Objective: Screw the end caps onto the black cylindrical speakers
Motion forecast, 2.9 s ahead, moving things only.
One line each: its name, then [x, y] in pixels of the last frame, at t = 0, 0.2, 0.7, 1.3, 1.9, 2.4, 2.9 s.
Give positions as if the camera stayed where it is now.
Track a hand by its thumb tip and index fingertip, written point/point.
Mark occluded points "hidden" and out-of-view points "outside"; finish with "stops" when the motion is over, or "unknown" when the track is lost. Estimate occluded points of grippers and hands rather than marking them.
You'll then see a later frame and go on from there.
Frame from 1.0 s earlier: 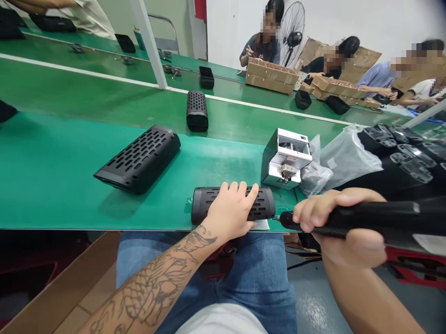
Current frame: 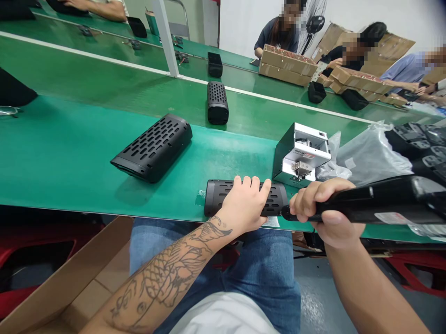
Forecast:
black electric screwdriver: [369, 201] [382, 200] [362, 154] [354, 228] [323, 200] [305, 209] [362, 179]
left hand: [266, 217]/[267, 181] [268, 218]/[267, 181] [267, 226]/[269, 186] [250, 221]/[257, 183] stops
right hand: [323, 216]/[319, 203] [360, 210]/[342, 190] [336, 142]/[337, 148] [325, 241]/[318, 209] [280, 215]/[283, 202] [268, 227]/[273, 210] [344, 176]/[344, 160]

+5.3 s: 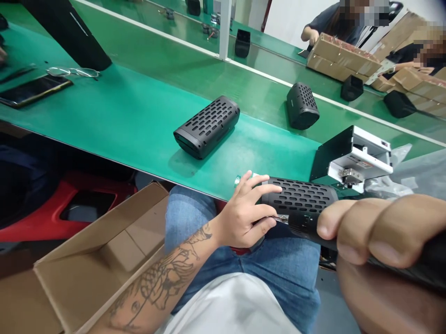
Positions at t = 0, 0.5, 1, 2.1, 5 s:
black electric screwdriver: hidden hidden [365, 216] [327, 211] outside
black perforated cylindrical speaker: [296, 200] [298, 200] [293, 198] [286, 197] hidden
black perforated cylindrical speaker: [302, 106] [302, 106] [302, 106] [302, 106] [352, 62]
left hand: [272, 223]/[274, 218] [277, 224]/[280, 228] [268, 219]/[270, 169] [273, 221]/[275, 173] [334, 72]/[324, 87]

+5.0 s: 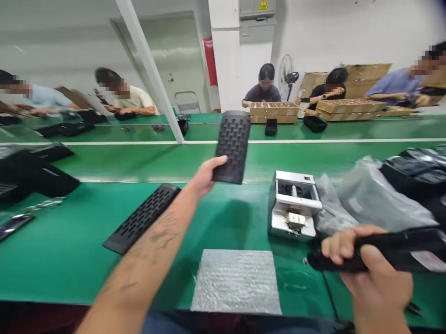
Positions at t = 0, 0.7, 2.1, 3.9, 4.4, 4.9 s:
black electric screwdriver: [380, 252] [391, 262] [308, 333] hidden hidden outside
black perforated cylindrical speaker: [232, 147] [216, 311] [222, 286] [229, 280] stops
left hand: [228, 153]/[232, 160] [209, 294]/[229, 276] [233, 281]/[241, 247] outside outside [198, 330]/[189, 301]
right hand: [369, 247]/[363, 238] [328, 236]/[339, 230] [267, 324]/[281, 309] unknown

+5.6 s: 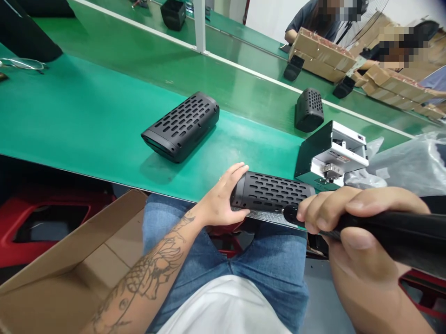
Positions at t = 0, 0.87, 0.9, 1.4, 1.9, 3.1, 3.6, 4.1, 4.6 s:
black electric screwdriver: [376, 232] [349, 215] [348, 214] [347, 209] [424, 166] [419, 269] [356, 219] [340, 213] [397, 184]
black perforated cylindrical speaker: [273, 193] [274, 194] [274, 194] [274, 194] [274, 198] [275, 197] [273, 196] [273, 196] [272, 208]
left hand: [243, 209]/[249, 166] [243, 210]/[251, 173] [243, 210]/[251, 173] [244, 211]/[251, 174] [248, 213]/[253, 180] [252, 217]/[253, 179] [253, 218]/[253, 180] [254, 218]/[252, 180] [269, 261]/[261, 234]
right hand: [338, 231]/[359, 217] [329, 219]/[347, 206] [328, 217]/[345, 205] [321, 222]/[338, 217] [403, 152]/[417, 154] [413, 297]/[417, 256] [284, 215]/[298, 207] [259, 217]/[276, 210] [435, 151]/[417, 168]

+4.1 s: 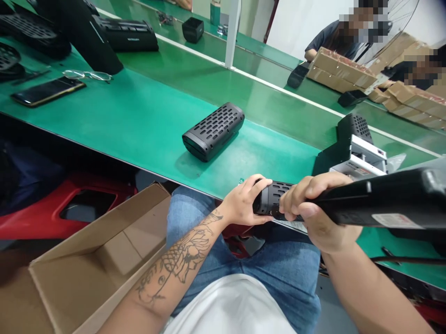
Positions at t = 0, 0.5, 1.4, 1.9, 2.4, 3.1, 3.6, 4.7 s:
black electric screwdriver: [362, 201] [416, 194] outside outside outside outside hidden [425, 219]
black perforated cylindrical speaker: [289, 199] [289, 211] [285, 198] [284, 198] [285, 198] [287, 199] stops
left hand: [270, 218]/[272, 181] [283, 261]/[277, 232] [302, 223]/[304, 184] [302, 223]/[305, 185] [305, 224]/[303, 186] [306, 224]/[304, 185] [288, 219]/[296, 184] [289, 219]/[297, 183]
right hand: [291, 204]/[307, 199] outside/[436, 181] outside [419, 222]/[432, 219] [398, 225]/[408, 222] [409, 167]/[419, 173] unknown

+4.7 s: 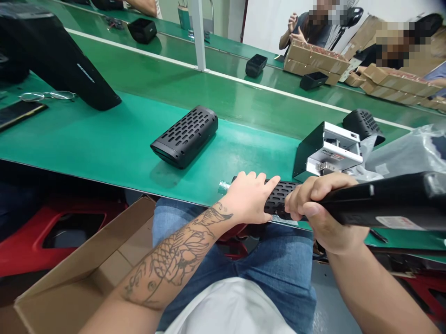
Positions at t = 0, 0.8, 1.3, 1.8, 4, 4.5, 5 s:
black electric screwdriver: [369, 202] [413, 159] [406, 159] [366, 208] [362, 198] hidden hidden
black perforated cylindrical speaker: [270, 196] [276, 196] [282, 195] [269, 196] [264, 144] [270, 92] [277, 96]
left hand: [271, 216]/[276, 178] [272, 216]/[276, 178] [257, 203]/[261, 171] [248, 215]/[244, 174] [246, 161]/[227, 143] [270, 112]/[254, 96] [245, 135]/[246, 115]
right hand: [296, 208]/[315, 199] [385, 145]/[391, 153] [373, 144]/[378, 152] [366, 224]/[376, 196] [377, 209]/[345, 206] unknown

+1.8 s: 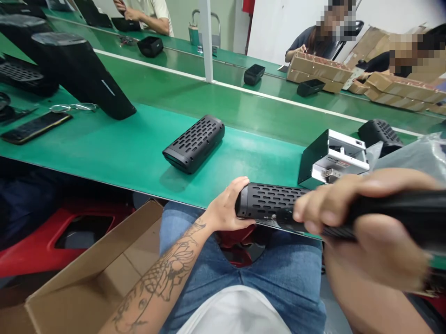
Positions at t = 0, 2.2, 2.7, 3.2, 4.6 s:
black electric screwdriver: [369, 215] [369, 206] hidden hidden outside
black perforated cylindrical speaker: [275, 202] [270, 151] [275, 101] [282, 105] [282, 105]
black perforated cylindrical speaker: [194, 144] [194, 144] [194, 144] [194, 144] [277, 204]
left hand: [254, 221]/[250, 180] [253, 167]/[234, 150] [276, 120]/[260, 104] [251, 142]/[252, 123] [272, 220]/[296, 193]
right hand: [370, 230]/[379, 204] [385, 217]/[353, 213] unknown

